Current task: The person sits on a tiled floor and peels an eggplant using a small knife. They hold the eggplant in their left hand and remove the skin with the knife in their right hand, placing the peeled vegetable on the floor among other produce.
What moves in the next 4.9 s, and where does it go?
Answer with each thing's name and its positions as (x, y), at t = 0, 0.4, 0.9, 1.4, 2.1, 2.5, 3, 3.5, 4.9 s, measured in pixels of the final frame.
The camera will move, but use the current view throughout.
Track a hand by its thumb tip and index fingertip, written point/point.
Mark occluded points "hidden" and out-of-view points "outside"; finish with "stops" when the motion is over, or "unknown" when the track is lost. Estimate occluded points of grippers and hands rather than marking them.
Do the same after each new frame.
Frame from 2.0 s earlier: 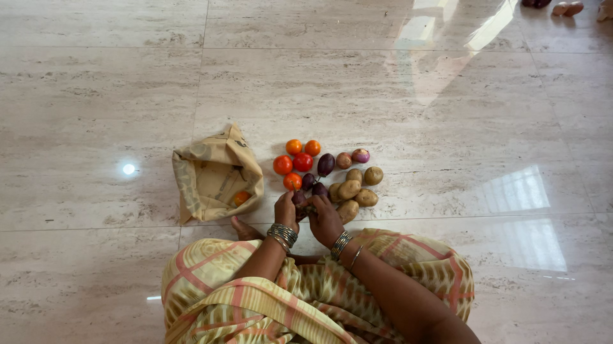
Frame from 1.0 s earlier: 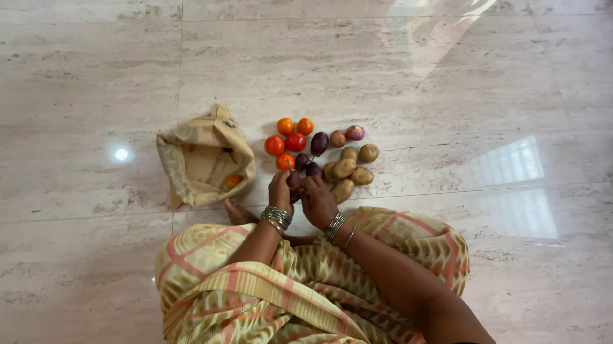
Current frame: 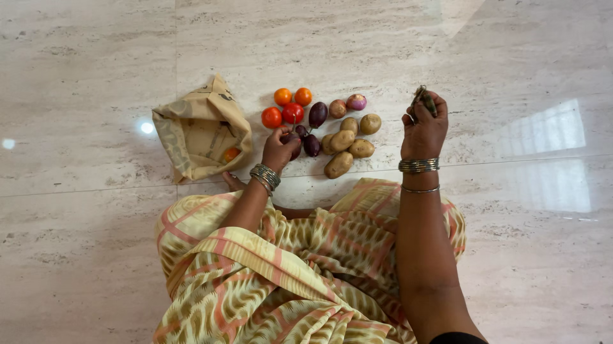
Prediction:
bunch of dark green chillies: (423, 101) (431, 98) (442, 93) (443, 94) (441, 86) (447, 86) (447, 91) (448, 91) (434, 91)
plump purple eggplant: (292, 145) (304, 154) (293, 156) stops
long brown potato: (338, 164) (338, 164) (338, 164) (345, 157) (371, 137) (383, 133) (398, 129) (390, 138) (390, 138)
brown potato: (342, 140) (342, 140) (342, 140) (344, 135) (374, 116) (397, 108) (397, 111) stops
brown potato: (361, 148) (361, 148) (361, 148) (361, 148) (386, 131) (407, 117) (411, 115) (415, 113) hidden
round brown potato: (370, 123) (370, 123) (370, 123) (370, 123) (387, 106) (409, 102) (413, 104) stops
brown potato: (350, 125) (350, 125) (350, 125) (350, 125) (368, 105) (388, 97) (390, 99) stops
purple onion: (356, 101) (356, 101) (356, 101) (356, 101) (356, 101) (356, 101) (356, 101) (353, 101) (313, 60)
left hand: (299, 140)/(293, 130) (316, 166)/(307, 144) (317, 167)/(297, 130) (351, 173)/(351, 134) (378, 149)/(385, 118) (405, 139)/(408, 109) (412, 137)/(405, 99) (340, 128)/(354, 96) (311, 88)/(305, 67)
right hand: (418, 103)/(427, 94) (426, 100)/(436, 91) (437, 95)/(448, 87) (439, 92)/(450, 85) (438, 85)/(448, 77) (444, 88)/(453, 79) (446, 91)/(455, 82) (444, 90)/(455, 82) (430, 92)/(440, 84)

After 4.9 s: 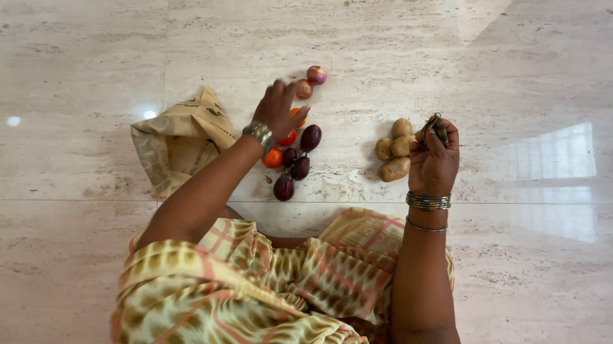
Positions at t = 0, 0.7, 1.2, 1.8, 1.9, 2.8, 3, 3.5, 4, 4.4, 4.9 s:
bunch of dark green chillies: (435, 129) (442, 132) (436, 129) (435, 127) (434, 127) (425, 131) (426, 130) (428, 132) (420, 135) (405, 135) (401, 139)
oval purple eggplant: (310, 138) (310, 138) (330, 128) (368, 96) (373, 91) (357, 97) (357, 105) (345, 121) (348, 131) (339, 127) (339, 127)
small purple eggplant: (289, 157) (289, 155) (311, 140) (336, 100) (335, 95) hidden hidden hidden hidden (327, 129) (314, 132)
dark purple eggplant: (300, 168) (302, 169) (322, 153) (353, 134) (356, 142) stops
left hand: (306, 112)/(301, 90) (310, 185)/(286, 148) (331, 165)/(320, 136) (369, 151)/(359, 102) (377, 127)/(379, 85) (361, 111)/(365, 90) (357, 118)/(365, 99) (337, 140)/(354, 120) (336, 146)/(354, 110) (319, 137)/(327, 109) (254, 155)/(247, 155)
right hand: (430, 129)/(441, 122) (440, 132)/(450, 125) (434, 128)/(443, 122) (430, 127)/(442, 120) (431, 130)/(442, 123) (422, 129)/(430, 122) (422, 130)/(429, 122) (423, 132)/(430, 124) (417, 133)/(424, 127) (401, 135)/(406, 127) (397, 140)/(403, 132)

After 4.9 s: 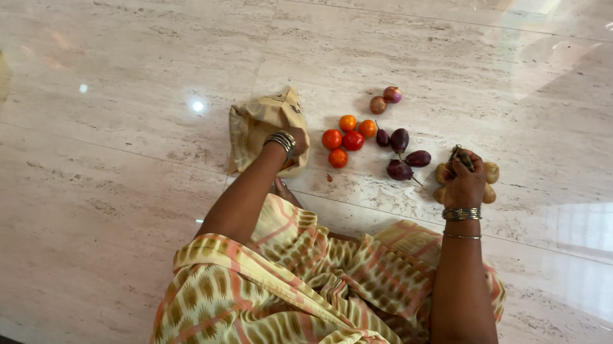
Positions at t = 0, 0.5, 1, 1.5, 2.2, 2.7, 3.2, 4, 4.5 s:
bunch of dark green chillies: (461, 159) (454, 165) (441, 159) (375, 189) (350, 210) (361, 196) (371, 188) (352, 195) (370, 189)
purple eggplant: hidden hidden hidden (363, 197) (347, 194) (354, 195) (359, 188) (352, 180) (356, 193)
left hand: (311, 148)/(304, 146) (299, 129)/(296, 118) (290, 113)/(278, 125) (357, 176)/(369, 188) (339, 175)/(348, 186) (348, 177)/(355, 186) (356, 171)/(359, 184) (346, 164)/(355, 174) (358, 174)/(359, 187)
right hand: (456, 159)/(464, 152) (449, 164)/(457, 159) (436, 158)/(443, 152) (374, 193)/(376, 181) (351, 207)/(351, 198) (360, 199)/(362, 190) (367, 189)/(369, 183) (353, 197)/(356, 186) (368, 192)/(368, 183)

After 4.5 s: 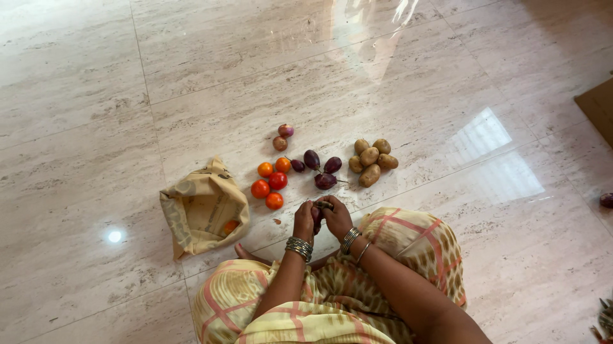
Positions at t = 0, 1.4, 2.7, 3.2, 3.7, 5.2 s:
left hand: (307, 200)/(314, 210) (307, 200)/(316, 207) (308, 203)/(315, 204) (308, 203)/(314, 204) (301, 198)/(307, 200) (317, 210)/(309, 201)

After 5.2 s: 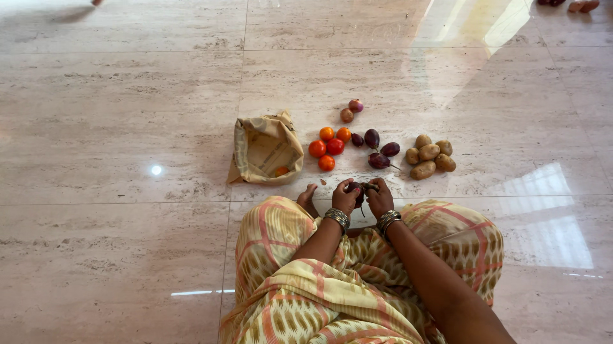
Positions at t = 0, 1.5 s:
bunch of dark green chillies: (370, 187) (355, 177)
left hand: (358, 188)/(353, 179) (342, 178)/(348, 175)
right hand: (369, 188)/(368, 185) (355, 179)/(355, 175)

